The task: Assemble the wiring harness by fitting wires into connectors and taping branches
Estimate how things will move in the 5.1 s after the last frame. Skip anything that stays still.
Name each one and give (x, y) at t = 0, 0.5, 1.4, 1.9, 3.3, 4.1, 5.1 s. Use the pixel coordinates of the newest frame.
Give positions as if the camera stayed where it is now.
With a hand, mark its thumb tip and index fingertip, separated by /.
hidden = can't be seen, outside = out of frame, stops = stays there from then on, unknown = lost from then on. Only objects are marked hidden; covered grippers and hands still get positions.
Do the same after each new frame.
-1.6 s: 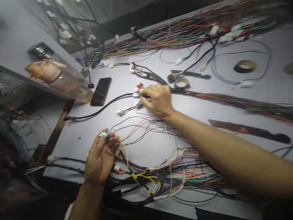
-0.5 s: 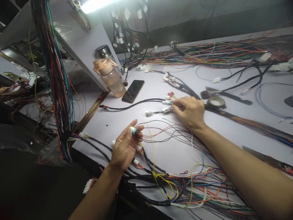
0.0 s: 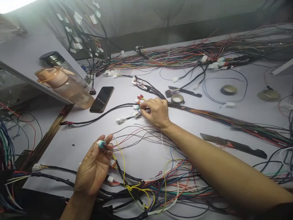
white and teal connector: (101, 144) (102, 144) (102, 144) (103, 145) (95, 149) stops
thin white wire: (164, 150) (164, 150) (164, 150) (164, 150) (166, 156) (168, 169) (113, 154)
left hand: (99, 145)/(103, 137) (100, 145)/(103, 134) (101, 144)/(104, 134) (101, 144)/(104, 140) (92, 148)/(95, 146) stops
right hand: (142, 109)/(141, 109) (143, 109)/(142, 110) (143, 111)/(142, 112) (144, 110)/(143, 112) (150, 137)/(159, 139) (155, 139)/(157, 141) (119, 152)/(121, 151)

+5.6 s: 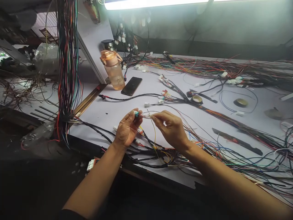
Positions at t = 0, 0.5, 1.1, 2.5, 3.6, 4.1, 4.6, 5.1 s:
white and teal connector: (136, 114) (138, 114) (139, 115) (137, 114) (140, 116) (141, 117) (143, 118) (144, 118)
thin white wire: (152, 116) (147, 117) (147, 118) (148, 123) (147, 117) stops
yellow wire: (155, 131) (155, 131) (155, 131) (152, 135) stops
left hand: (135, 113)/(136, 110) (136, 113)/(137, 110) (137, 113)/(138, 110) (135, 112)/(137, 111) (139, 115)/(139, 112) (140, 117)/(140, 113) (142, 119)/(143, 115) (143, 119)/(144, 114)
right hand: (153, 118)/(151, 119) (149, 121)/(146, 122) (148, 121)/(144, 121) (148, 125)/(149, 132) (149, 117)/(148, 124) (147, 117)/(147, 125) (147, 120)/(146, 127) (147, 121)/(144, 123)

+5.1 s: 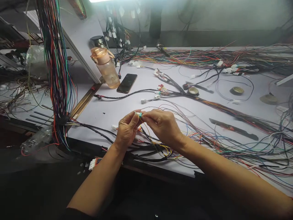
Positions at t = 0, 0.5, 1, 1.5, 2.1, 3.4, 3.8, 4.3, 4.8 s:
white and teal connector: (140, 115) (138, 113) (137, 113) (135, 112) (129, 116) (135, 115) (135, 115) (140, 132) (135, 113)
thin white wire: (145, 115) (148, 114) (151, 121) (157, 125) (153, 131) (158, 128) (161, 129) (158, 140) (161, 123)
yellow wire: (149, 131) (148, 130) (146, 129) (144, 127) (136, 127) (141, 125) (143, 126) (139, 141) (144, 126)
left hand: (139, 115)/(140, 111) (138, 113)/(139, 109) (137, 111)/(137, 107) (136, 111)/(134, 107) (131, 112)/(128, 110) (136, 111)/(134, 110) (135, 114)/(136, 110) (136, 136)/(141, 126) (134, 113)/(134, 109)
right hand: (143, 117)/(141, 120) (148, 118)/(146, 120) (152, 124)/(152, 127) (166, 94)/(165, 93) (165, 91)/(163, 92) (164, 92)/(163, 95) (164, 93)/(163, 95) (173, 94)/(170, 94) (191, 133)/(187, 133)

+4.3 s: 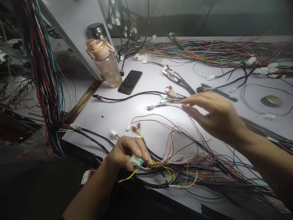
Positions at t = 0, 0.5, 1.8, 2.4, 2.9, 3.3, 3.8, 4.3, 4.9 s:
white and teal connector: (137, 161) (134, 126) (132, 118) (126, 113) (126, 113) (126, 112) (136, 134) stops
thin white wire: (160, 164) (166, 138) (158, 130) (152, 125) (153, 125) (154, 125) (166, 138) stops
yellow wire: (136, 171) (144, 146) (145, 139) (141, 133) (140, 134) (140, 134) (156, 165) hidden hidden
thin black wire: hidden hidden hidden hidden hidden (241, 198) outside outside (211, 210)
left hand: (131, 169)/(138, 155) (132, 131)/(134, 124) (133, 120)/(135, 120) (127, 113)/(128, 115) unknown
right hand: (185, 107)/(181, 106) (205, 162)/(199, 159) (191, 192)/(187, 173) (183, 179)/(179, 164) (248, 210)/(238, 194) (245, 202)/(243, 199) outside outside outside/(228, 210)

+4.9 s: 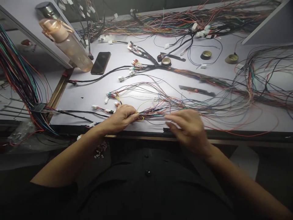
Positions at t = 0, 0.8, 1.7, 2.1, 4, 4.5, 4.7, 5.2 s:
thin black wire: (158, 120) (151, 120) (144, 129) (140, 126) (134, 106) hidden hidden hidden
left hand: (140, 115)/(137, 121) (140, 113)/(136, 122) (135, 126)/(139, 122) (138, 122)/(136, 121) unknown
right hand: (168, 122)/(166, 116) (152, 118)/(154, 119) (148, 133)/(151, 135) (143, 131)/(146, 133) (135, 117)/(136, 111) (138, 115)/(139, 109) (142, 116)/(141, 114) (138, 123)/(141, 118)

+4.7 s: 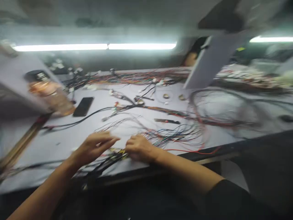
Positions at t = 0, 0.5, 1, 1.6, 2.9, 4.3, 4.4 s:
white and teal connector: (92, 139) (92, 139) (92, 139) (92, 139) (92, 139) (95, 132) (94, 131)
thin black wire: hidden hidden hidden (108, 153) (102, 123) (99, 130) (98, 136)
left hand: (114, 145)/(119, 146) (107, 143)/(110, 139) (97, 154)/(97, 154) (88, 162)/(93, 157) (112, 149)/(110, 150) (96, 135)/(94, 130) (96, 134)/(95, 129)
right hand: (127, 155)/(126, 153) (123, 165)/(126, 157) (126, 159)/(124, 153) (109, 153)/(110, 154) (103, 125)/(106, 131) (101, 132)/(99, 134) (98, 137)/(96, 140)

